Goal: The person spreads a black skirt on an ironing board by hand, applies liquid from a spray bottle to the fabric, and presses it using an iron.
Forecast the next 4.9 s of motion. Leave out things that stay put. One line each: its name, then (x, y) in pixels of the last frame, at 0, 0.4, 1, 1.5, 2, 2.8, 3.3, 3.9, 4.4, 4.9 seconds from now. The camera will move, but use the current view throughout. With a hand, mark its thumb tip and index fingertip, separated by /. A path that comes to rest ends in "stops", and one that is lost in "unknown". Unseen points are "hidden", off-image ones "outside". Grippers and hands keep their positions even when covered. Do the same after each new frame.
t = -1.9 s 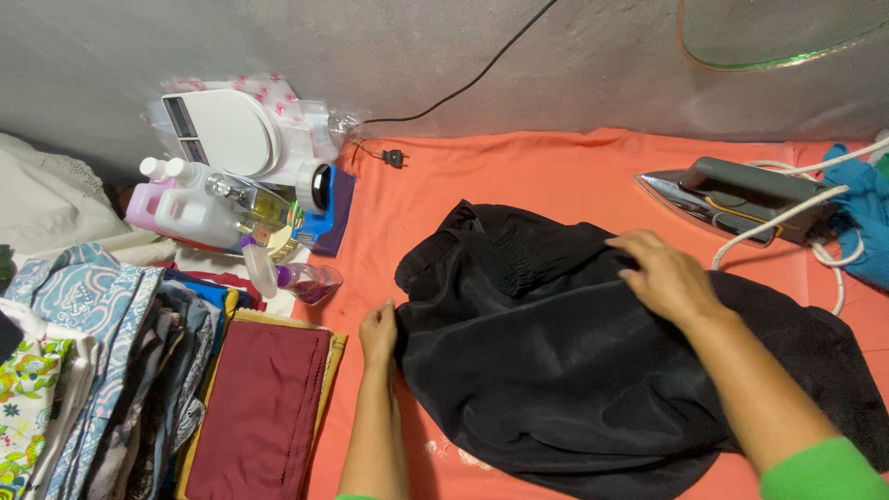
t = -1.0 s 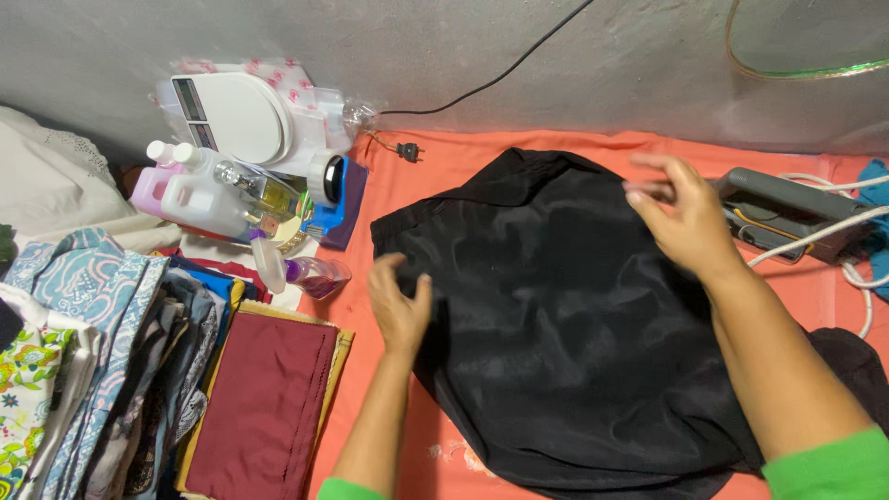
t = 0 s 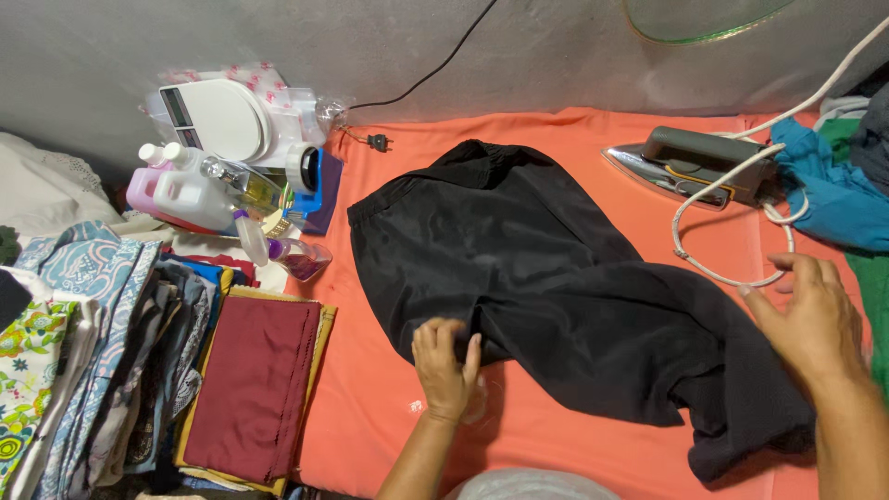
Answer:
black skirt: (556, 299) (553, 297) (540, 310) (528, 316) (550, 341) (526, 321) (520, 283) (519, 289) (535, 288) (535, 288)
purple spray bottle: (285, 253) (285, 253) (285, 253) (285, 253) (285, 253) (285, 253) (285, 253) (285, 253) (290, 249) (336, 248)
left hand: (478, 340)/(467, 330) (541, 358)/(531, 354) (479, 403)/(480, 386) (453, 392)/(458, 392) (424, 445)/(436, 439) (388, 301)/(377, 303) (394, 226)/(377, 221) (438, 242)/(417, 214) (313, 253)/(254, 269) (366, 250)/(322, 245)
right hand: (736, 297)/(774, 265) (641, 400)/(645, 371) (685, 348)/(706, 314) (691, 326)/(706, 320) (722, 366)/(728, 343) (587, 231)/(585, 197) (541, 179)/(552, 141) (524, 214)/(540, 169) (506, 246)/(513, 206) (471, 287)/(480, 234)

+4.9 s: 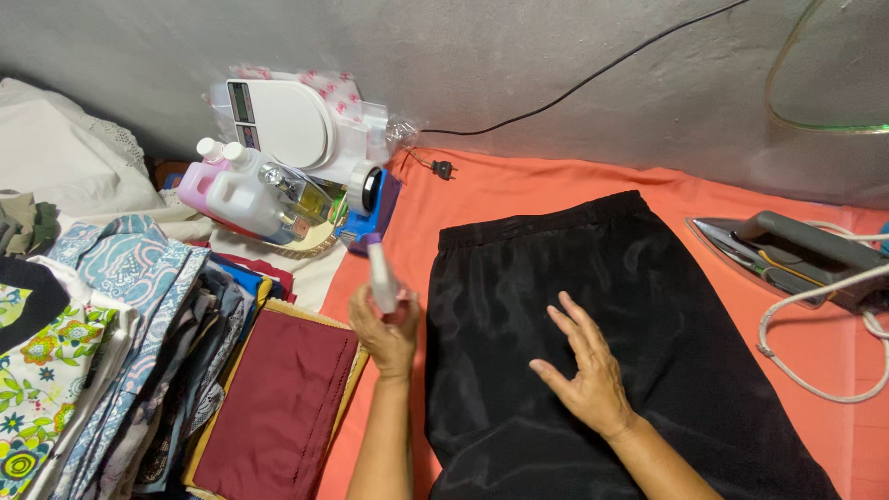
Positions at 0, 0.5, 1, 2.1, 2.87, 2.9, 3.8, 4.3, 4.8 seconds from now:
black skirt: (590, 340) (590, 340) (590, 340) (590, 340) (590, 340) (590, 340) (603, 405) (598, 362) (582, 357)
purple spray bottle: (385, 289) (622, 380) (683, 456) (673, 409) outside outside outside outside outside
left hand: (416, 294)/(370, 283) (626, 396)/(600, 360) (440, 368)/(418, 353) (424, 363)/(428, 363) (430, 392)/(426, 399) (432, 396)/(428, 404) outside/(515, 491) (565, 382)/(563, 377) (558, 369)/(552, 363)
right hand: (532, 363)/(551, 306) (595, 383)/(633, 331) (637, 432)/(651, 405) (634, 362)/(651, 350) (679, 479)/(690, 453) (688, 485)/(698, 458) outside outside outside

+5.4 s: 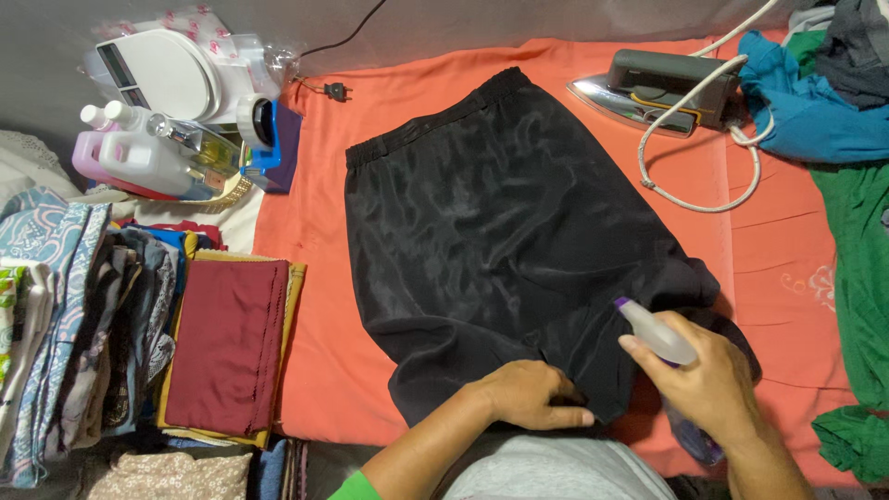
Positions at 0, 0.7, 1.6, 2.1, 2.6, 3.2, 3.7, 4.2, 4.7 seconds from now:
black skirt: (514, 257) (521, 254) (525, 234) (525, 234) (525, 234) (525, 234) (525, 234) (525, 234) (514, 242)
purple spray bottle: (674, 372) (744, 382) (513, 330) (586, 243) (481, 267) (358, 212) (282, 194) (298, 194) (298, 194)
left hand: (582, 429)/(573, 405) (560, 415)/(543, 373) (465, 359)/(459, 353) (419, 296)/(404, 268) (388, 285)/(364, 259) (364, 285)/(364, 267) (370, 287)/(370, 272) (373, 273)/(374, 258) (466, 119)/(473, 101)
right hand: (625, 342)/(646, 327) (685, 334)/(692, 307) (476, 327)/(498, 311) (551, 198)/(577, 202) (441, 253)/(461, 238) (324, 219)/(347, 195) (263, 212)/(271, 160) (422, 178)/(431, 141) (633, 248)/(656, 247)

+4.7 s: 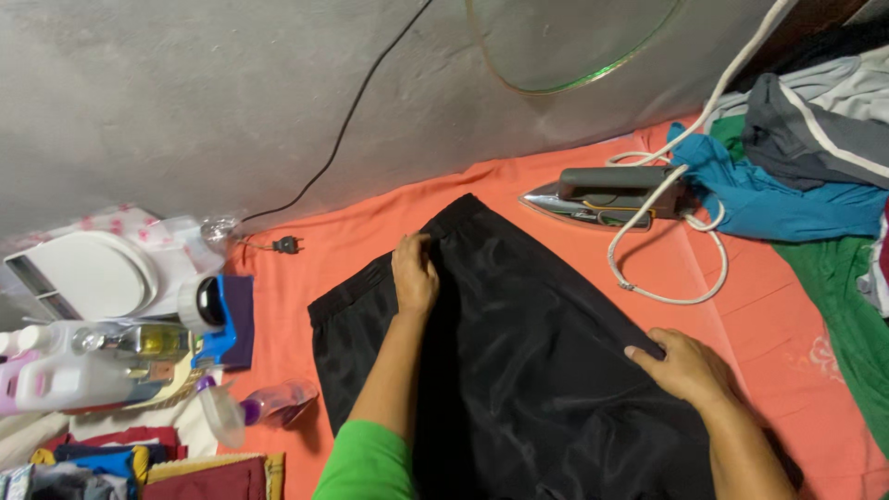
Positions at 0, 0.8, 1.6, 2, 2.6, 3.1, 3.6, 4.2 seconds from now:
black skirt: (507, 361) (518, 328) (517, 326) (522, 327) (520, 323) (524, 319) (525, 322) (514, 316)
gray clothes iron: (608, 196) (608, 196) (636, 206) (594, 204) (607, 286) (615, 260) (589, 252) (559, 237)
left hand: (426, 255)/(428, 238) (497, 188)/(478, 178) (493, 197)/(474, 180) (478, 196)/(478, 182) (479, 193)/(480, 181) (487, 189)/(481, 182) (488, 191)/(477, 183) (439, 231)/(418, 217)
right hand: (629, 347)/(649, 336) (657, 283)/(682, 274) (621, 209)/(641, 178) (597, 214)/(625, 178) (568, 270)/(607, 265) (579, 240)/(613, 234) (551, 239)/(581, 227) (521, 228)/(548, 209)

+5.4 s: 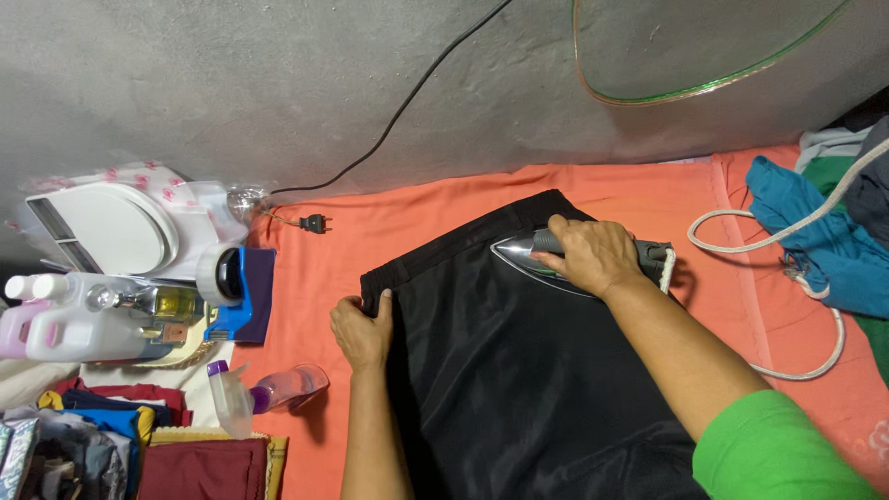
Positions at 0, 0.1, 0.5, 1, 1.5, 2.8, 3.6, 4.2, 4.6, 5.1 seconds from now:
black skirt: (542, 361) (537, 360) (529, 354) (532, 359) (536, 377) (536, 377) (536, 377) (530, 366) (527, 355) (494, 381)
gray clothes iron: (576, 260) (569, 267) (545, 263) (557, 273) (620, 359) (551, 299) (503, 313) (463, 299) (433, 294) (419, 310)
left hand: (386, 297)/(357, 299) (379, 295)/(360, 303) (360, 289)/(355, 293) (363, 283)/(356, 288) (409, 295)/(385, 274) (527, 380)/(463, 320) (396, 341)/(375, 321) (360, 306)/(349, 313) (357, 310)/(348, 314) (363, 367)/(352, 365)
right hand: (531, 260)/(561, 238) (526, 272)/(555, 250) (505, 271)/(533, 249) (519, 271)/(551, 252) (573, 357)/(611, 337) (507, 301)/(540, 285) (466, 324)/(489, 299) (421, 309)/(445, 287) (393, 305)/(415, 285) (384, 328)/(403, 301)

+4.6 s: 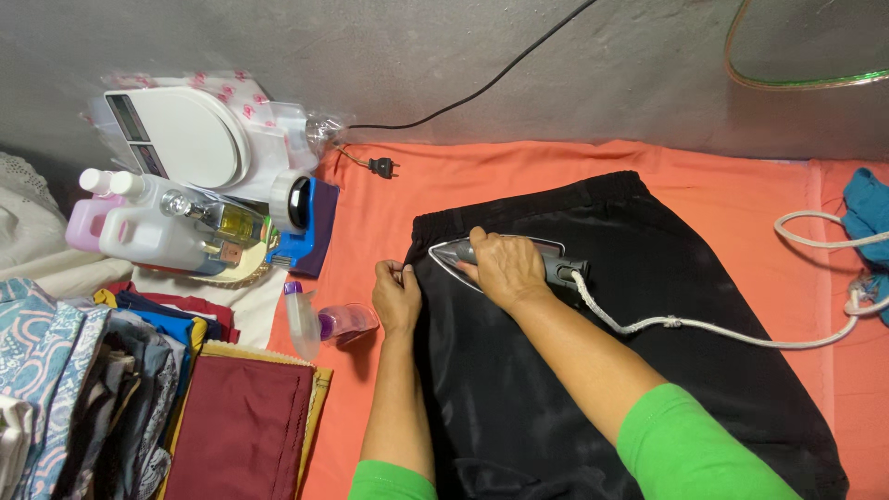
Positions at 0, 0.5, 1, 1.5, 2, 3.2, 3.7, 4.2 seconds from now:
black skirt: (604, 340) (590, 360) stops
gray clothes iron: (503, 264) (486, 277) (474, 293) (471, 286) (510, 283) (570, 374) (599, 386) (666, 377)
left hand: (410, 268)/(399, 270) (411, 325)/(398, 321) (409, 332)/(401, 343) (410, 340)/(402, 356) (409, 340)/(402, 352) (406, 340)/(396, 343) (504, 353)/(486, 315) (536, 369)/(501, 318)
right hand: (458, 267)/(485, 251) (447, 290)/(471, 266) (437, 310)/(457, 286) (435, 305)/(454, 279) (468, 295)/(491, 274) (530, 375)/(562, 358) (552, 374)/(590, 362) (627, 350)/(671, 345)

